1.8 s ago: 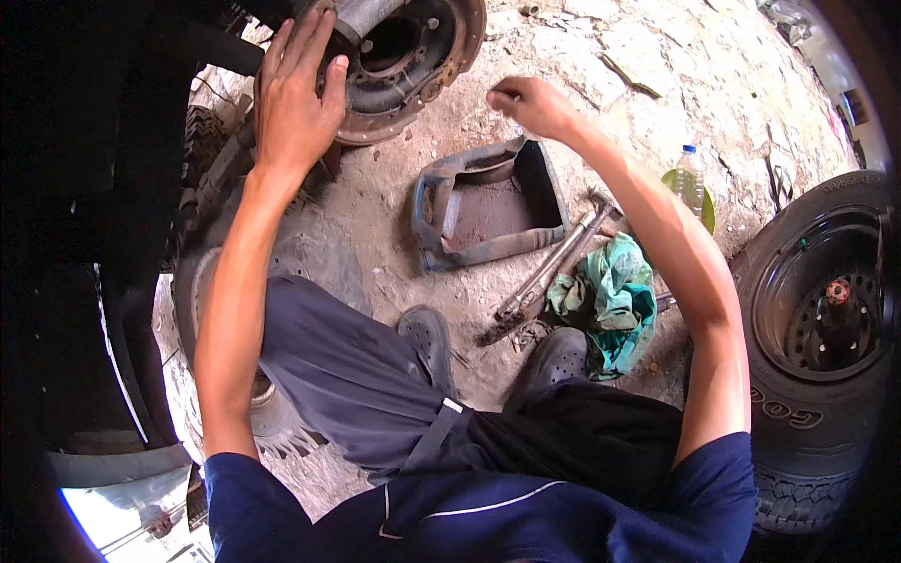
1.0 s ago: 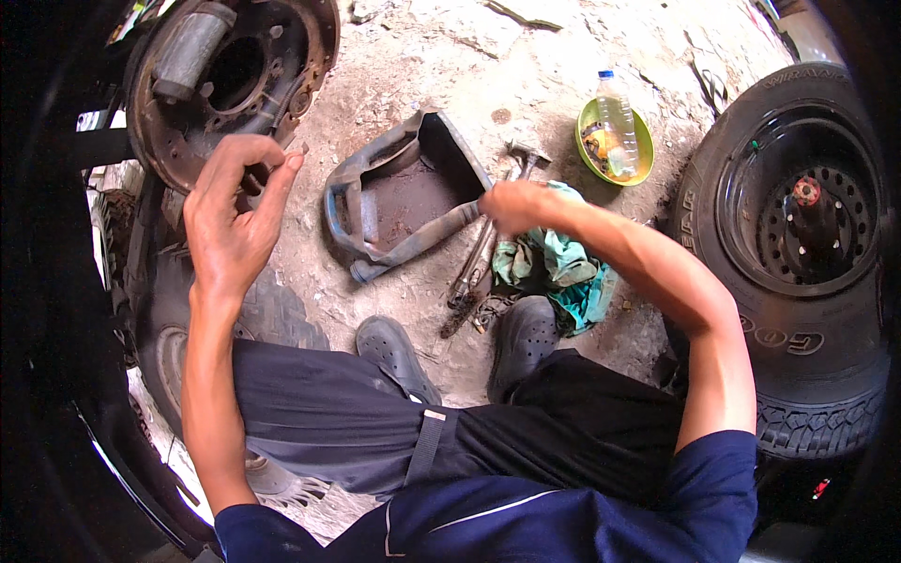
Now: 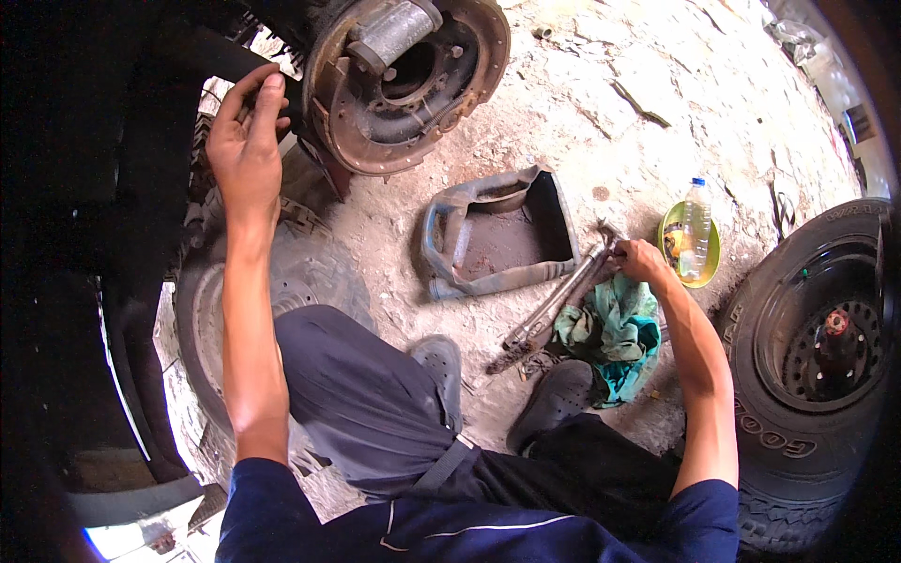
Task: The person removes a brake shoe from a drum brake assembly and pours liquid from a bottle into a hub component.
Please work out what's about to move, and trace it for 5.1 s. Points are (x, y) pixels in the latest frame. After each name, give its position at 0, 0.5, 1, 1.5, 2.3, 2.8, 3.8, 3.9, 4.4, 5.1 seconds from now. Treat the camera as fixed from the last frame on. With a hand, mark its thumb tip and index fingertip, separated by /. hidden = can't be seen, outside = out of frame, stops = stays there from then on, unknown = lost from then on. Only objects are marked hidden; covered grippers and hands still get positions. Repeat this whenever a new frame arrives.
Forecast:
reddish hooked brake spring: (614, 253) (548, 90) (411, 107) (387, 93) (385, 85) (395, 91) (391, 83) (392, 84) (392, 84) (390, 90)
left hand: (273, 83)/(273, 72) (239, 39)/(248, 18) (281, 99)/(272, 73) (348, 129)/(311, 50) (371, 105)/(331, 49) (367, 107)/(340, 58) (367, 103)/(338, 62) (370, 102)/(340, 62) (371, 104)/(335, 61) (353, 114)/(333, 62)
right hand: (616, 259)/(618, 253) (558, 99)/(556, 91) (435, 109)/(428, 91) (410, 93)/(408, 78) (400, 83)/(410, 71) (431, 93)/(430, 69) (436, 52)/(419, 57) (441, 53)/(422, 56) (460, 48)/(439, 48) (454, 58)/(438, 52)

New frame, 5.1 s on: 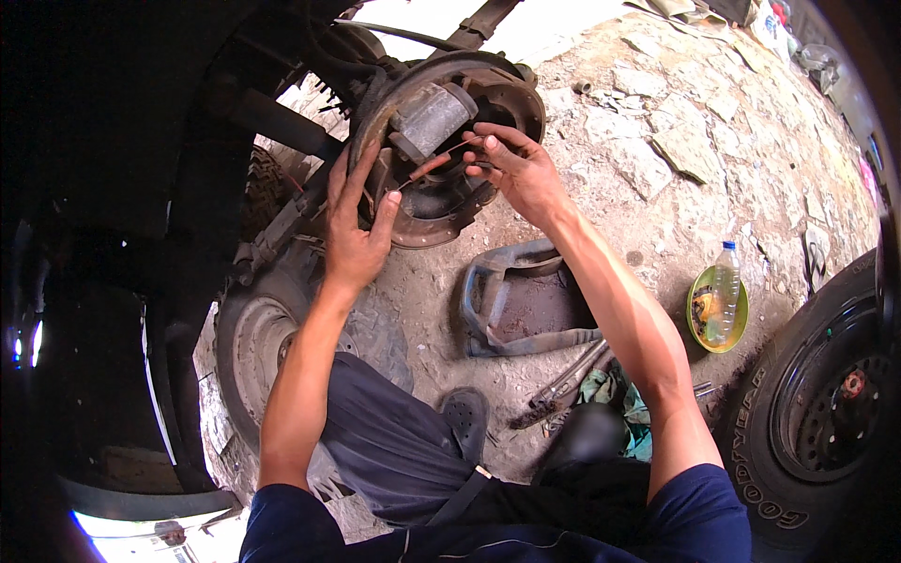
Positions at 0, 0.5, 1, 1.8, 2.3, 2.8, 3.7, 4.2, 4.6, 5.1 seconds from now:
reddish hooked brake spring: (431, 165) (433, 164) (416, 176) (440, 179) (433, 174) (430, 173) (428, 175) (423, 178) (428, 182) (464, 172)
left hand: (395, 193)/(376, 143) (398, 188)/(376, 140) (431, 248)/(371, 136) (436, 223)/(371, 137) (426, 203)/(369, 138) (415, 194)/(372, 139) (398, 189)/(370, 141) (396, 183)/(373, 138) (401, 188)/(374, 138) (428, 219)/(367, 139)
right hand: (490, 135)/(476, 126) (465, 153)/(448, 150) (432, 167)/(425, 165) (465, 173)/(456, 163) (449, 173)/(442, 167) (450, 171)/(436, 165) (455, 179)/(437, 163) (439, 189)/(436, 178) (442, 185)/(438, 172) (467, 178)/(467, 162)

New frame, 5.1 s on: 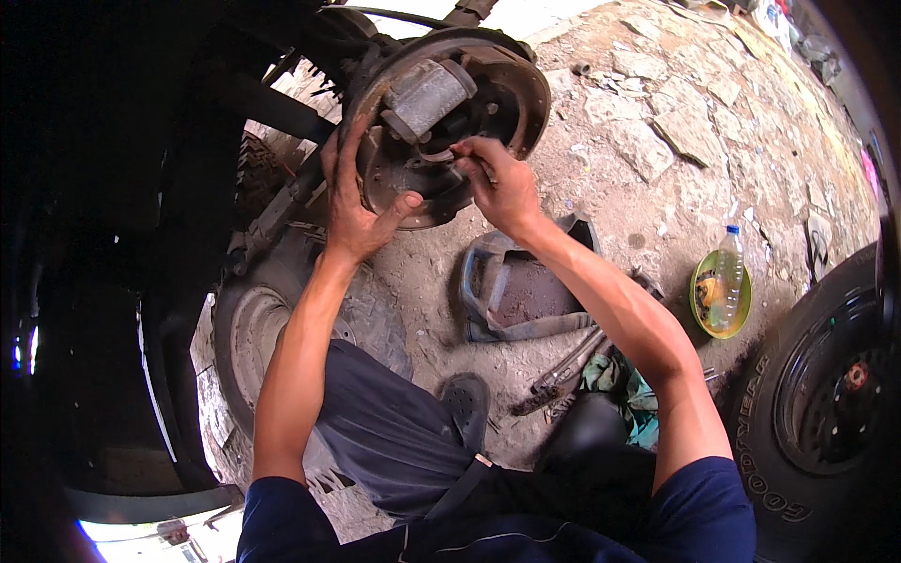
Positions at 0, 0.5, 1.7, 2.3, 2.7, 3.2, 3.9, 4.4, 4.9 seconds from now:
reddish hooked brake spring: (462, 152) (482, 122) (478, 114) (508, 135) (577, 110) (586, 105) (489, 147) (461, 119) (459, 123)
curved rusty brake shoe: hidden hidden hidden (475, 193) (475, 193) (502, 71) stops
left hand: (425, 200)/(359, 119) (429, 196)/(363, 117) (434, 192)/(363, 112) (426, 183)/(362, 113) (474, 199)/(453, 147) (498, 86)/(503, 86) (479, 193)/(465, 174) (473, 203)/(436, 163) (468, 202)/(436, 169)
right hand: (464, 157)/(465, 141) (471, 127)/(468, 125) (458, 121)/(462, 143) (502, 136)/(496, 159) (552, 103)/(543, 103) (563, 94)/(557, 88) (491, 122)/(483, 120) (474, 104)/(463, 104) (466, 101)/(474, 108)

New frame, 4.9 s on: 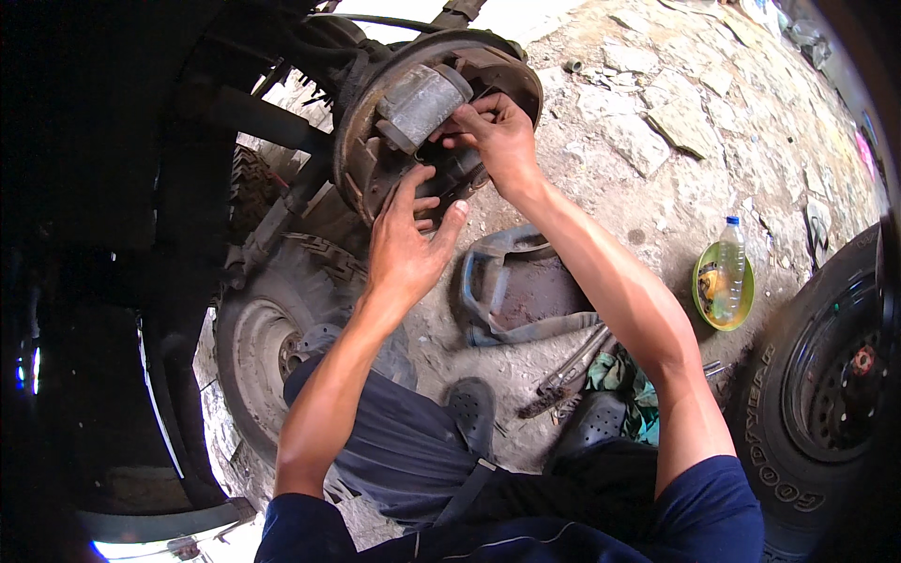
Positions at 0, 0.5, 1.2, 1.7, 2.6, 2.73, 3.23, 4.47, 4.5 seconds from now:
reddish hooked brake spring: (450, 127) (450, 139) (455, 137) (448, 148) (439, 157) (436, 154) (436, 154) (469, 139) (470, 140)
left hand: (464, 206)/(429, 174) (438, 188)/(431, 180) (438, 172)/(427, 164) (432, 176)/(429, 163) (435, 184)/(353, 133) (432, 181)/(353, 134) (434, 179)/(348, 139) (444, 180)/(461, 184) (445, 181)/(462, 184)
right hand: (457, 104)/(465, 110) (463, 113)/(462, 118) (471, 116)/(464, 123) (484, 154)/(454, 132) (470, 157)/(440, 138) (466, 158)/(436, 139) (467, 160)/(439, 140) (532, 96)/(546, 71) (533, 95)/(548, 68)

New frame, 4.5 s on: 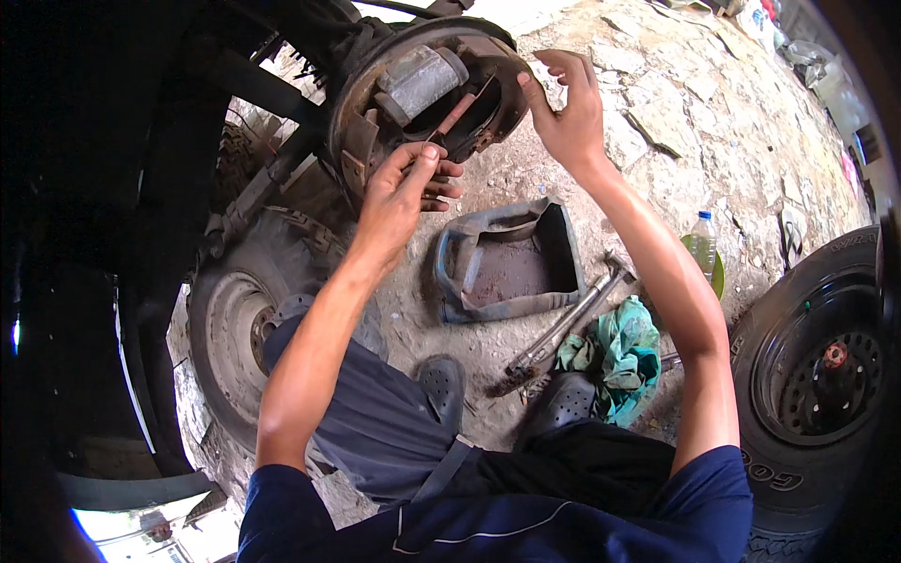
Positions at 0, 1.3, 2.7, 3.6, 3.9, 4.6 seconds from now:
reddish hooked brake spring: (456, 114) (450, 100) (451, 103) (462, 89) (489, 122) (652, 361)
curved rusty brake shoe: (500, 62) (491, 48) (501, 73) (475, 124) (465, 146) (465, 146)
left hand: (430, 150)/(445, 156) (425, 203)/(443, 141) (432, 155)/(441, 145) (428, 151)/(410, 115) (411, 153)/(403, 136) (378, 150)/(340, 127)
right hand: (519, 78)/(536, 55) (504, 50)/(507, 37) (508, 58)/(524, 71) (445, 82)/(449, 84) (494, 101)/(490, 103) (642, 371)/(648, 378)

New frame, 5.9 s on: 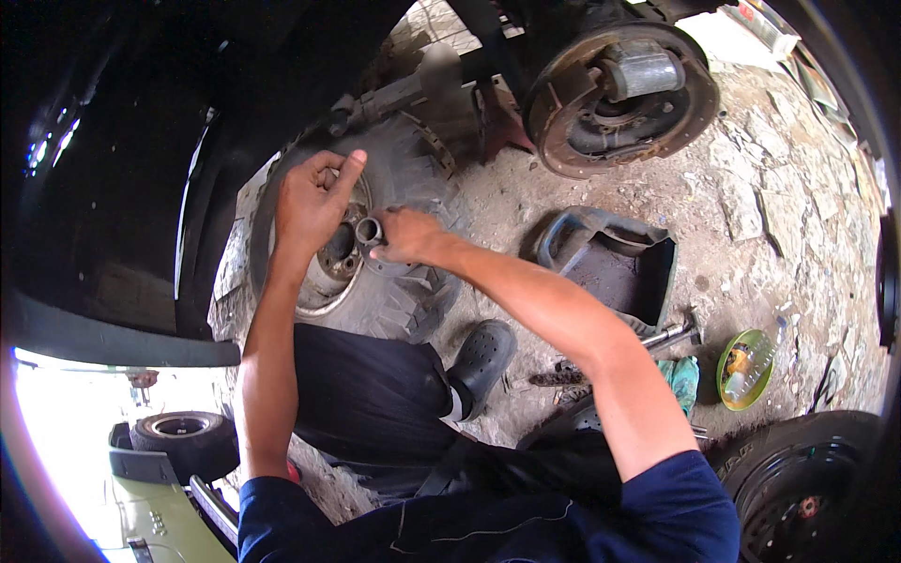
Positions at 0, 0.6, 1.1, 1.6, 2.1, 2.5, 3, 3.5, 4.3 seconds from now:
flanged steel hub spindle: (367, 234) (377, 237) (529, 261) (660, 262) (609, 267) (595, 286) (584, 255) (593, 304) (639, 388)
left hand: (362, 155)/(347, 178) (474, 100)/(460, 104) (490, 103)/(476, 103) (627, 286)/(613, 198) (585, 249)/(599, 255) (576, 244)/(591, 259) (571, 213)/(572, 220) (604, 290)/(596, 286) (576, 405)/(596, 376)
right hand: (374, 257)/(380, 214) (362, 249)/(367, 225) (533, 227)/(540, 231) (749, 271)/(716, 237) (691, 275)/(664, 259) (637, 257)/(622, 259) (646, 254)/(610, 252) (571, 341)/(592, 331) (629, 405)/(631, 417)

